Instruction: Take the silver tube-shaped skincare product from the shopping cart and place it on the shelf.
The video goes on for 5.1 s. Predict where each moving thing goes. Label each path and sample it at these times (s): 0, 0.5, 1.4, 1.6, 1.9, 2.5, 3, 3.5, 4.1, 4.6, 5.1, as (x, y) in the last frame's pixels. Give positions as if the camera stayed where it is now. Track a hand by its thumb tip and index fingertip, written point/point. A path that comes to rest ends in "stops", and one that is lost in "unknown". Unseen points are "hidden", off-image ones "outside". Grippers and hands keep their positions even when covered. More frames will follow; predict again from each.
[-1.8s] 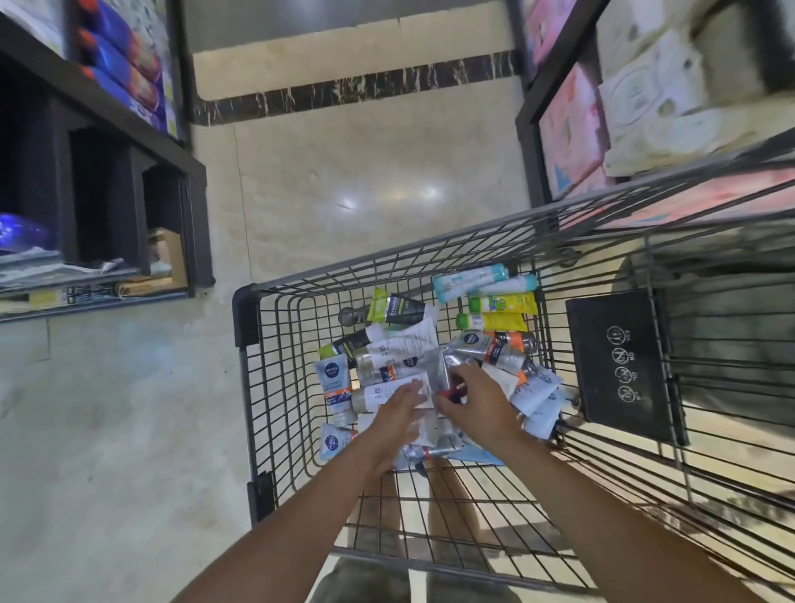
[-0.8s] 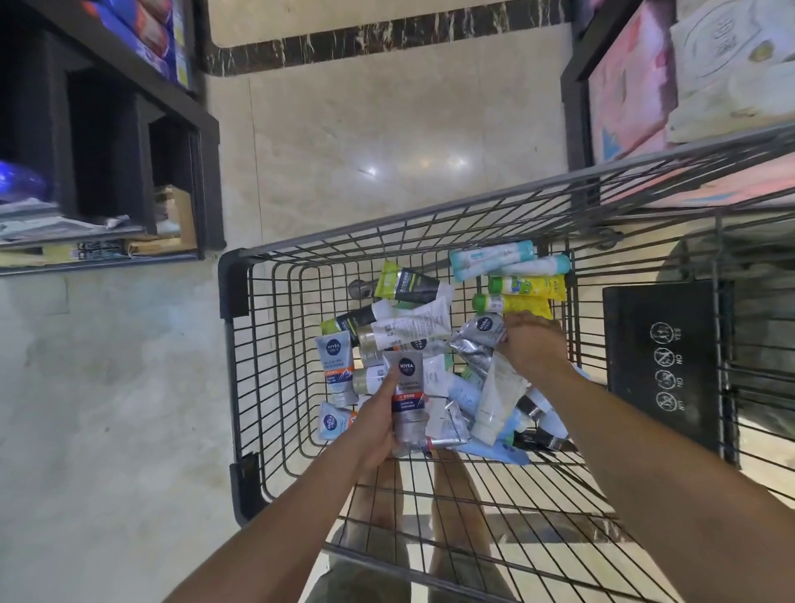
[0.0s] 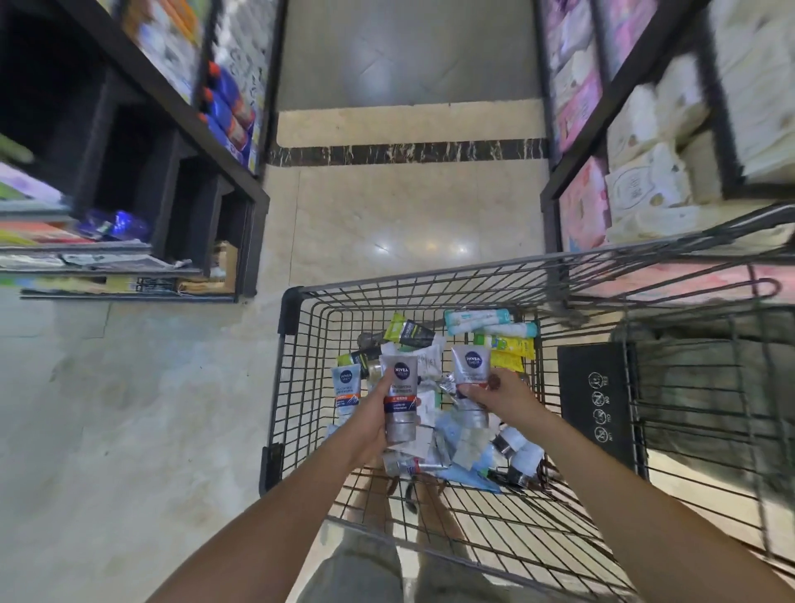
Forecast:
silver Nivea Men tube: (400, 398) (340, 396) outside outside outside outside outside outside outside outside outside
silver Nivea Men tube: (471, 382) (437, 365) (20, 531) outside outside outside outside outside outside outside outside
left hand: (394, 370)/(412, 388) (321, 363)/(363, 373) outside outside outside outside outside outside outside outside outside
right hand: (455, 387)/(468, 381) (414, 363)/(421, 348) (33, 528)/(13, 517) outside outside outside outside outside outside outside outside

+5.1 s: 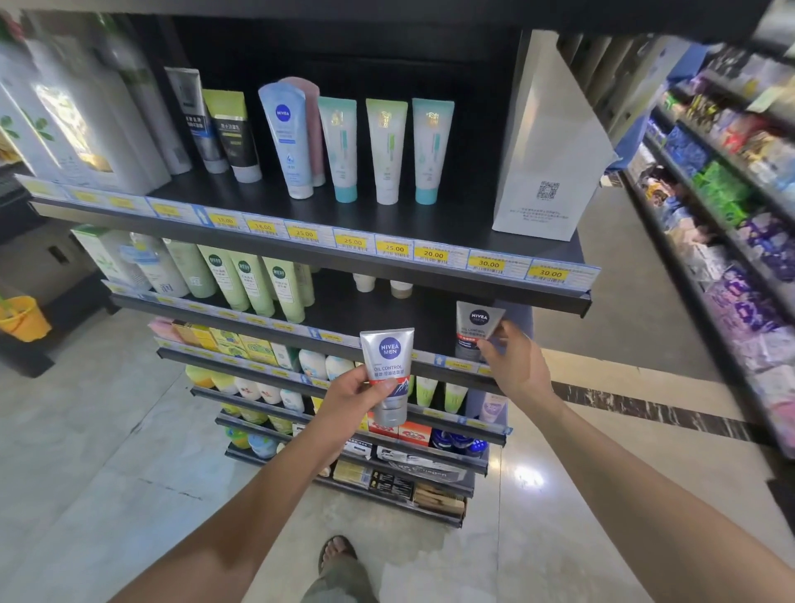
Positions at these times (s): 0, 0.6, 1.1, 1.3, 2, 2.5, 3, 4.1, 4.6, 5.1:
silver Nivea Men tube: (389, 375) (397, 375) (389, 370) (388, 372) (465, 335) (470, 330) stops
silver Nivea Men tube: (475, 329) (476, 311) (476, 311) (476, 311) (476, 311) (476, 311) (476, 311) hidden hidden hidden
left hand: (394, 382)/(398, 372) (402, 381)/(404, 371) (394, 377)/(396, 365) (393, 380)/(394, 368) (466, 345)/(460, 326) (470, 345)/(463, 329) (472, 380)/(469, 355) (478, 376)/(470, 346) (447, 411)/(444, 361) outside/(528, 521)
right hand: (481, 339)/(490, 333) (459, 358)/(469, 344) (457, 334)/(467, 325) (456, 331)/(465, 322) (493, 393)/(509, 365) (495, 398)/(513, 364) (490, 414)/(514, 368) (499, 406)/(514, 365) (499, 401)/(518, 358) outside/(661, 584)

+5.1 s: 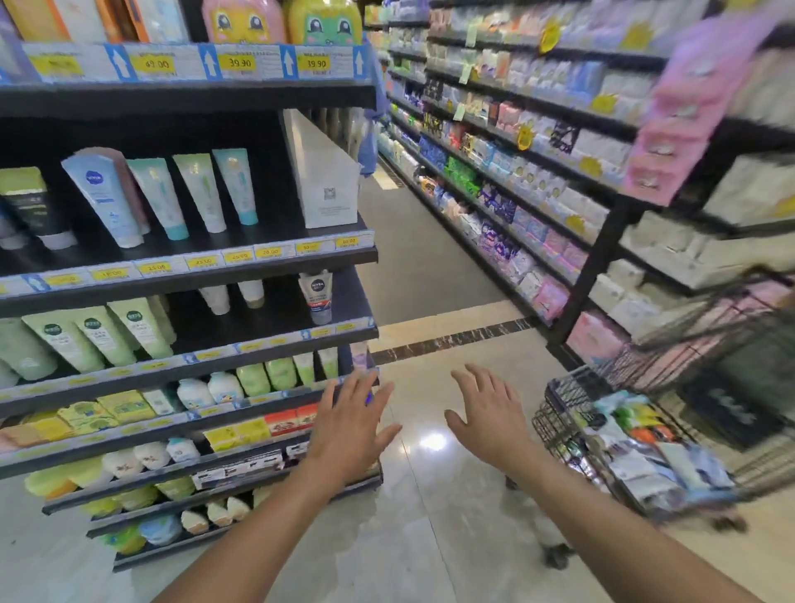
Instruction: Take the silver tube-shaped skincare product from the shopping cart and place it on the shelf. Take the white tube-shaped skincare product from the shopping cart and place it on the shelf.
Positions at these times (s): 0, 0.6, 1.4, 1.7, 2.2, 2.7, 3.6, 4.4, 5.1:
white tube with white cap: (681, 464) (681, 464) (681, 464) (681, 464) (681, 464) (681, 464) (692, 459) (703, 451) (729, 421)
white tube with gold cap: hidden (614, 439) (614, 439) (614, 439) (614, 439) (614, 439) (614, 439) (628, 430) (678, 413)
left hand: (399, 420)/(390, 378) (656, 523)/(646, 478) outside outside/(779, 471) (770, 446)/(743, 434) (722, 464)/(696, 451) (648, 462)/(634, 444) (632, 442)/(616, 427) (698, 430)/(669, 408)
right hand: (447, 408)/(456, 370) (733, 537)/(733, 502) outside outside outside (738, 451)/(733, 453) (699, 462)/(699, 451) (709, 453)/(713, 446) (751, 432)/(739, 423)

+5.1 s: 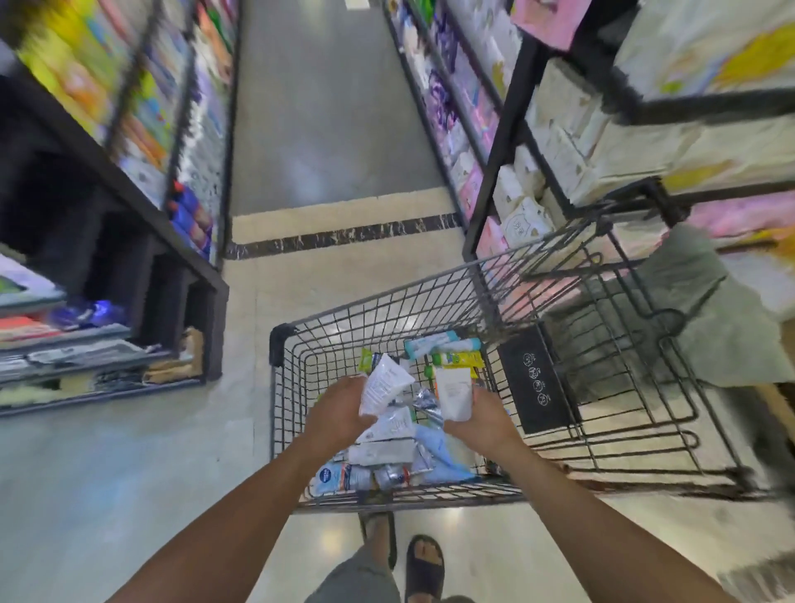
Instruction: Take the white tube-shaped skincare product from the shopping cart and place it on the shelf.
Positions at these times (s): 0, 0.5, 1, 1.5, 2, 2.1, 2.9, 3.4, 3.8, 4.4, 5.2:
white tube with white cap: (455, 400) (357, 390) (13, 518) outside outside outside outside outside outside outside outside
white tube with gold cap: (384, 385) (251, 410) outside outside outside outside outside outside outside outside outside
left hand: (376, 417)/(368, 380) (265, 453)/(231, 407) outside outside outside outside outside outside outside outside outside
right hand: (441, 429)/(462, 407) (347, 426)/(363, 364) outside/(8, 470) outside outside outside outside outside outside outside outside

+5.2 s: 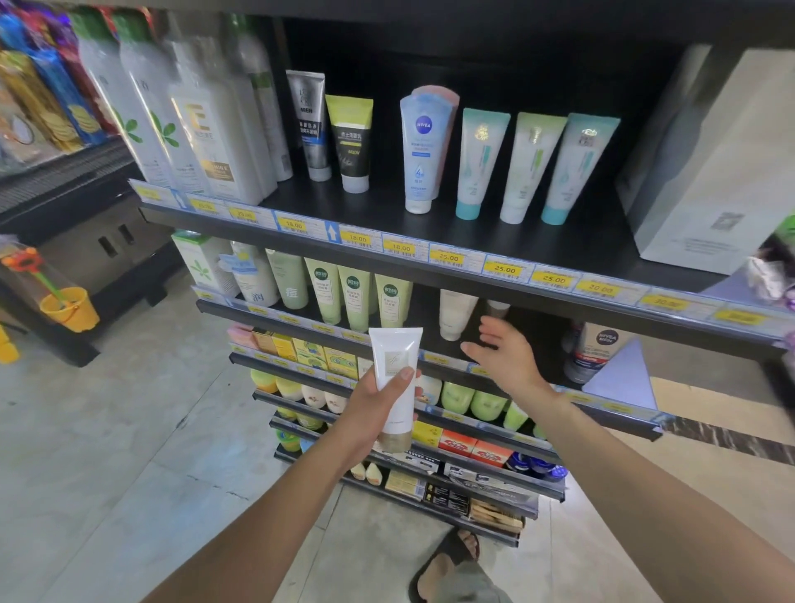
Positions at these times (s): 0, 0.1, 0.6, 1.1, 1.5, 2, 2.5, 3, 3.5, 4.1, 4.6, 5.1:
white tube with gold cap: (396, 387) (409, 390) (458, 406) (515, 341) (505, 329) (499, 327) (498, 324) (498, 324) (498, 324) hidden hidden hidden
left hand: (414, 371)/(413, 367) (426, 373)/(423, 367) (475, 391)/(471, 375) (441, 379)/(429, 344) (435, 381)/(424, 344) (428, 382)/(424, 344) (431, 384)/(424, 350) (492, 404)/(494, 354) outside/(767, 529) outside unknown
right hand: (462, 348)/(478, 325) (464, 364)/(467, 348) (450, 438)/(448, 412) (504, 361)/(512, 329) (500, 340)/(511, 326) (496, 337)/(507, 324) (496, 363)/(510, 335) (539, 406)/(557, 352) outside unknown

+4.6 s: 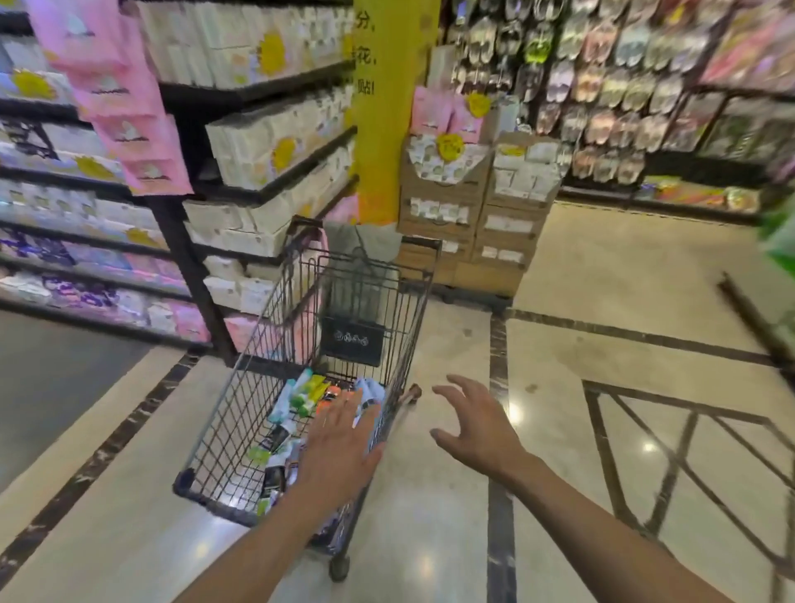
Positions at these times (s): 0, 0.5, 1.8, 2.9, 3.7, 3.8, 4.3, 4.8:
white tube with white cap: hidden hidden (335, 407) (350, 455) (316, 460) (307, 467) (296, 485) (297, 480)
white tube with gold cap: hidden hidden (320, 441) (320, 441) (320, 441) (320, 441) (314, 470) (325, 453)
left hand: (384, 438)/(377, 404) (425, 344)/(420, 319) (324, 404)/(303, 396) (357, 485)/(342, 476) (329, 457)/(307, 465) (322, 460)/(304, 470) (292, 468)/(299, 480) (289, 461)/(296, 470)
right hand: (436, 427)/(439, 384) (471, 349)/(476, 322) (331, 375)/(320, 371) (351, 417)/(337, 415) (340, 425)/(327, 426) (336, 431)/(321, 433) (332, 445)/(314, 454) (321, 443)/(323, 448)

